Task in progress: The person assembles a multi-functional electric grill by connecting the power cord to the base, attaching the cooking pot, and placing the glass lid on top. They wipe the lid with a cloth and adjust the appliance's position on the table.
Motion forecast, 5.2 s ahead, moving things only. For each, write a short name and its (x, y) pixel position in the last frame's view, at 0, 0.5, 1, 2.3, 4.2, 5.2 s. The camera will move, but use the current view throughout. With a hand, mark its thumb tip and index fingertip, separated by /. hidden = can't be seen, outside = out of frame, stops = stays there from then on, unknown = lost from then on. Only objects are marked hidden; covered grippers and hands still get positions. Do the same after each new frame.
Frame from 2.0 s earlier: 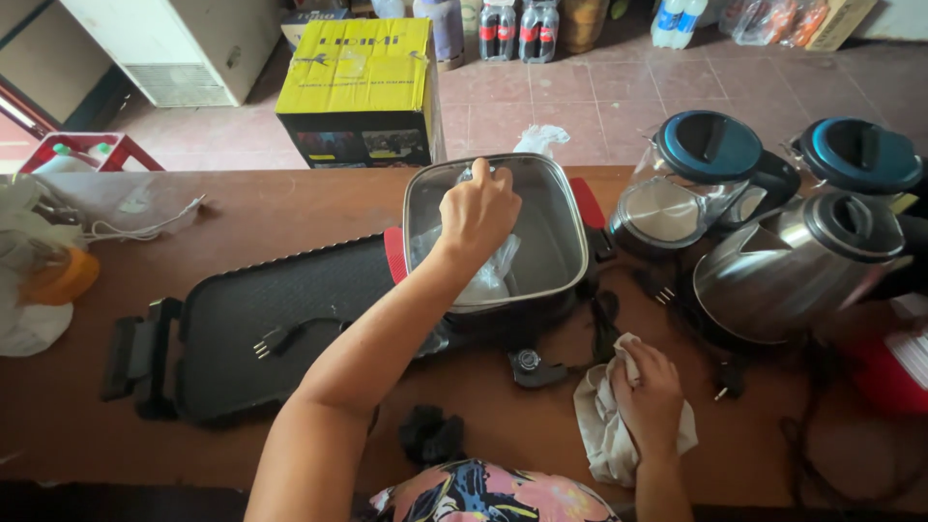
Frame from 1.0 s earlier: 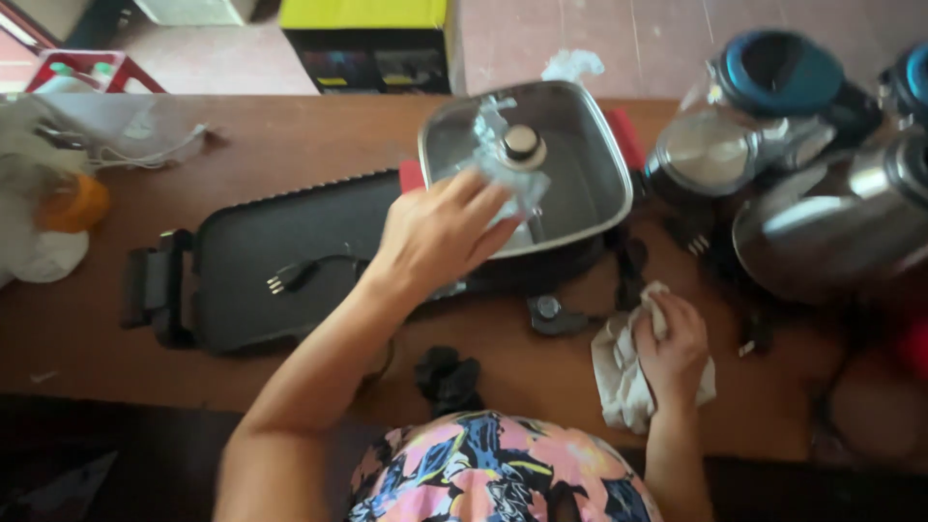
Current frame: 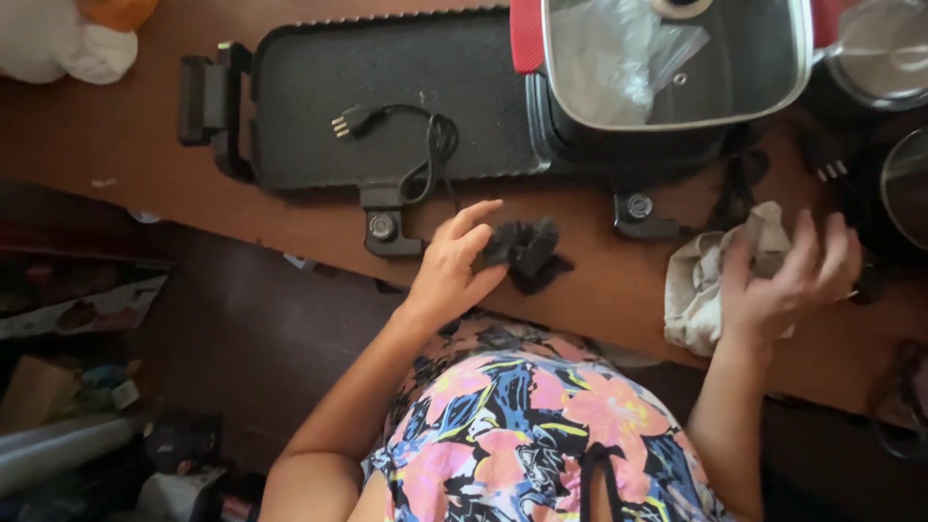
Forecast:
small black fabric bundle: (525, 252) (616, 252) (675, 294) (767, 382) (651, 309) outside
left hand: (500, 266)/(489, 250) (552, 262)/(550, 221) (656, 334)/(709, 226) (721, 387)/(772, 363) (640, 343)/(694, 284) (439, 180)/(429, 161)
right hand: (745, 228)/(789, 211) (729, 265)/(716, 248) (699, 304)/(702, 287) (842, 435)/(861, 413) (689, 321)/(679, 327) outside

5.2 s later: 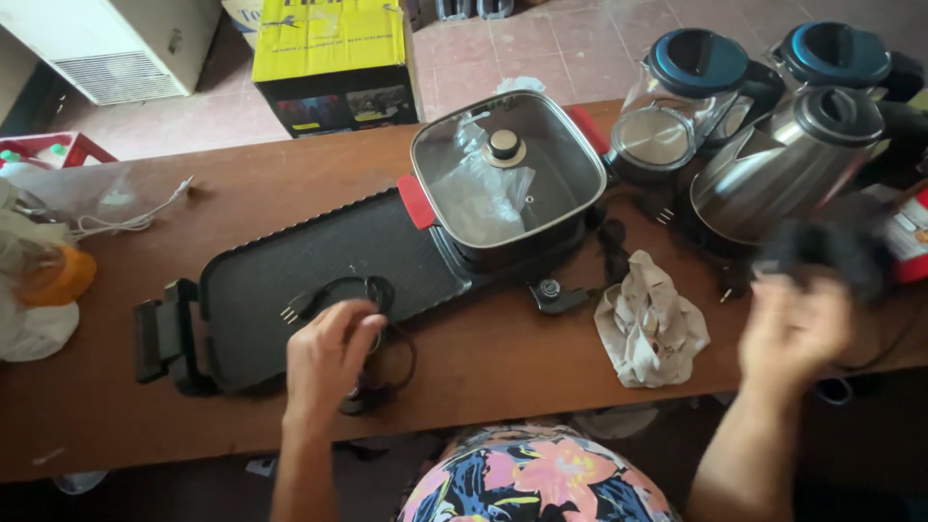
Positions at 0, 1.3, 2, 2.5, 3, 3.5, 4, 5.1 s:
square glass lid with knob: (509, 167) (509, 167) (509, 167) (509, 167) (511, 163) (618, 108) (654, 91) (523, 156)
small black fabric bundle: (824, 258) (505, 283) (533, 298) (428, 270) (385, 258) (440, 192) (512, 221) (489, 213)
left hand: (392, 324)/(379, 312) (499, 278)/(487, 251) (542, 338)/(530, 267) (457, 280)/(443, 253) (391, 262)/(382, 239) (425, 221)/(427, 200) (489, 220)/(492, 206) (526, 271)/(455, 184)
right hand: (771, 276)/(765, 275) (527, 332)/(526, 269) (551, 287)/(559, 263) (508, 270)/(519, 260) (490, 155)/(492, 124) (646, 96)/(642, 71) (677, 96)/(669, 70) (499, 154)/(500, 127)

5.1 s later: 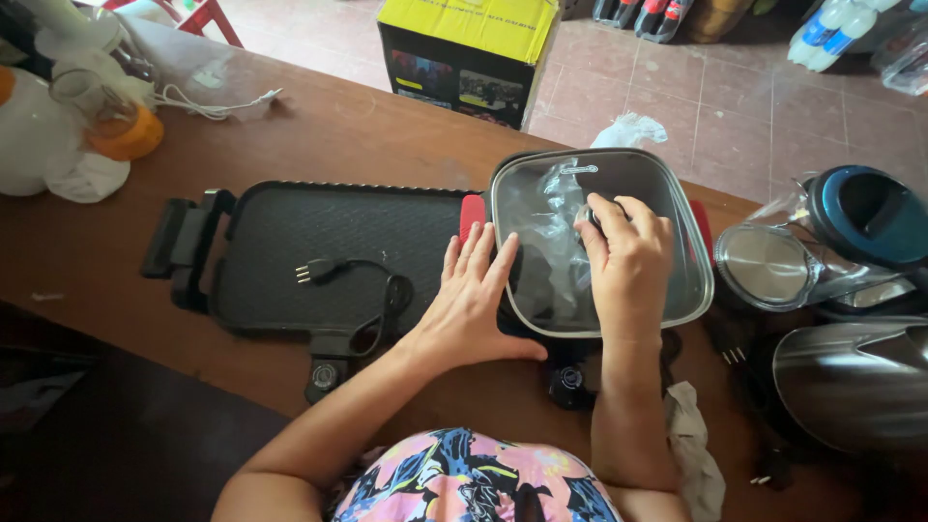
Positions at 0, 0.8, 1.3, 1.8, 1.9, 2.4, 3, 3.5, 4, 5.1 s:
black electric grill with red-handled pot: (420, 261) (420, 261) (420, 261) (420, 261) (420, 261) (440, 264) (453, 252) (447, 258) (478, 259) (491, 266)
left hand: (545, 364)/(513, 234) (523, 336)/(505, 234) (495, 322)/(473, 227) (172, 285)/(113, 265) (148, 287)/(98, 277) (207, 278)/(181, 273) (207, 283)/(169, 285) (212, 282)/(184, 278) (226, 293)/(218, 289) (228, 293)/(215, 299)
right hand: (577, 223)/(593, 194) (687, 235)/(697, 210) (680, 248)/(687, 238) (734, 312)/(704, 275) (702, 358)/(668, 301) (648, 377)/(646, 370) (598, 368)/(624, 349) (576, 379)/(618, 352) (590, 355)/(634, 356) (603, 353)/(636, 349)

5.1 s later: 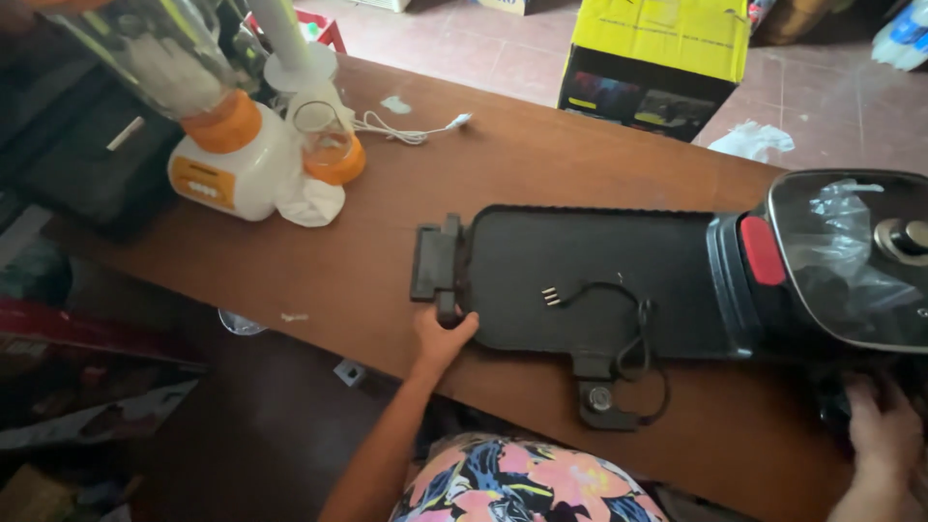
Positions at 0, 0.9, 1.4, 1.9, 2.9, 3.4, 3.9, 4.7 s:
black electric grill with red-handled pot: (682, 284) (508, 258) (427, 234) (439, 230) (408, 216) (401, 214) (404, 218) (407, 222)
black power cord with thermostat dial: outside outside outside outside outside (652, 207) (641, 204) (622, 189)
left hand: (472, 315)/(457, 321) (308, 317)/(302, 317) (259, 316)/(253, 318) (265, 313)/(253, 318) (256, 316)/(242, 313) stops
right hand: (853, 378)/(881, 373) (663, 303)/(685, 292) (599, 245)/(627, 233) (595, 234)/(621, 222) (593, 204)/(606, 191) (650, 233)/(679, 221) (665, 232)/(653, 202) (629, 210)/(633, 192)

